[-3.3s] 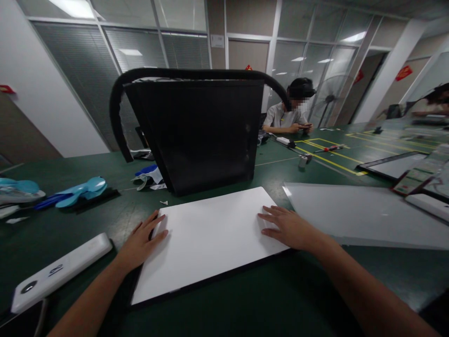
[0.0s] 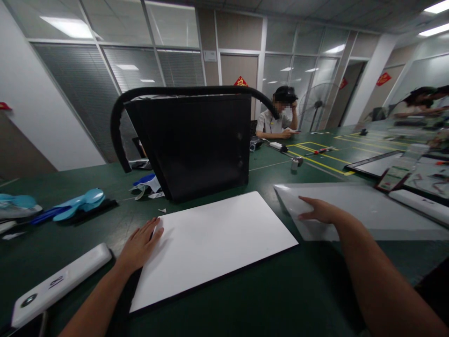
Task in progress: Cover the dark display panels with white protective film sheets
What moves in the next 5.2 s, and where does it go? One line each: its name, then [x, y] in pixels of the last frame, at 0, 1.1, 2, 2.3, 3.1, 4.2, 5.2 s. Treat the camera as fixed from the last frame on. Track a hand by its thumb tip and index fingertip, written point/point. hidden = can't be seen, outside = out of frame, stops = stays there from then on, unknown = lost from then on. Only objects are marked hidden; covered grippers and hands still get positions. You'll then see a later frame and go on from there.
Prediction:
translucent film sheet: [356, 211] [230, 231] [211, 243] [212, 242] [212, 243] [208, 246] [208, 246]
translucent film sheet: hidden [351, 213] [351, 213] [351, 213] [351, 213] [352, 208] [283, 210]
right hand: [300, 213]/[300, 203] [278, 209]/[279, 200] [246, 233]/[248, 220] [244, 235]/[248, 226] [259, 219]/[259, 208] [304, 220]/[300, 205] [245, 224]/[246, 206]

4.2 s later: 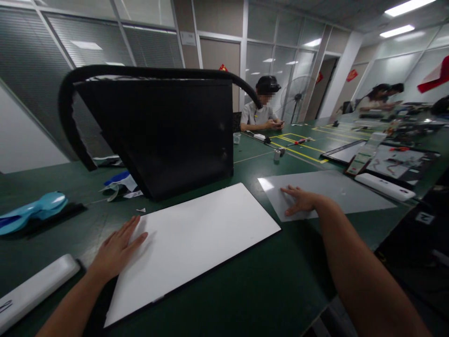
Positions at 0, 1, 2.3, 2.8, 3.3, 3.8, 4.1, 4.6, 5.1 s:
black-framed display panel: [196, 243] [196, 243] [196, 243] [196, 243] [197, 239] [198, 237] [196, 240] [199, 234] [206, 230]
opaque white sheet: [196, 242] [196, 242] [196, 242] [196, 242] [197, 237] [198, 235] [196, 238] [199, 233] [206, 228]
translucent film sheet: [326, 193] [265, 200] [199, 239] [198, 240] [197, 239] [199, 236] [198, 239] [201, 234] [208, 230]
left hand: [143, 232]/[138, 219] [140, 233]/[137, 221] [145, 238]/[139, 222] [135, 232]/[126, 227] [136, 234]/[128, 235] [135, 235]/[130, 232] [134, 236]/[130, 233] [139, 234]/[130, 228] [139, 232]/[137, 221]
right hand: [286, 207]/[282, 193] [230, 217]/[231, 199] [251, 207]/[252, 200] [250, 203]/[253, 199] [252, 193]/[252, 194] [253, 190]/[252, 191] [249, 195]/[249, 197] [253, 189]/[252, 190] [260, 187]/[259, 188]

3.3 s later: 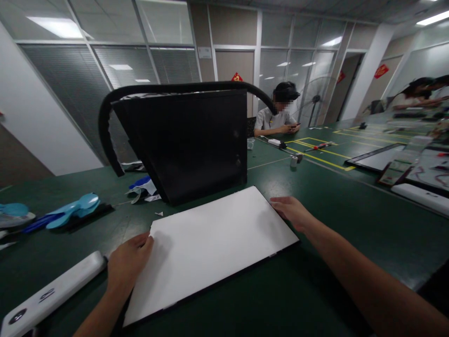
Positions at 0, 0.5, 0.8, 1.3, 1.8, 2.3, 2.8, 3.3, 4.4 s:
black-framed display panel: [210, 247] [212, 245] [211, 247] [214, 242] [221, 238] [237, 246] [301, 220] [335, 220] [334, 214]
opaque white sheet: [210, 245] [212, 243] [211, 245] [214, 240] [221, 237] [237, 245] [300, 219] [336, 218] [335, 209]
translucent film sheet: [210, 246] [212, 244] [211, 246] [214, 241] [221, 238] [237, 246] [301, 220] [336, 219] [335, 210]
left hand: [154, 237]/[147, 237] [153, 237]/[149, 235] [153, 238]/[150, 235] [157, 237]/[149, 230] [157, 236]/[155, 224] [180, 253]/[178, 223] [253, 213]/[249, 197] [272, 184]/[273, 186] [306, 199]/[303, 198]
right hand: [267, 202]/[267, 202] [268, 198]/[267, 199] [264, 204]/[263, 205] [268, 198]/[267, 199] [275, 195]/[275, 196] [286, 201]/[288, 204] [335, 189]/[339, 190] [383, 207]/[388, 208] unknown

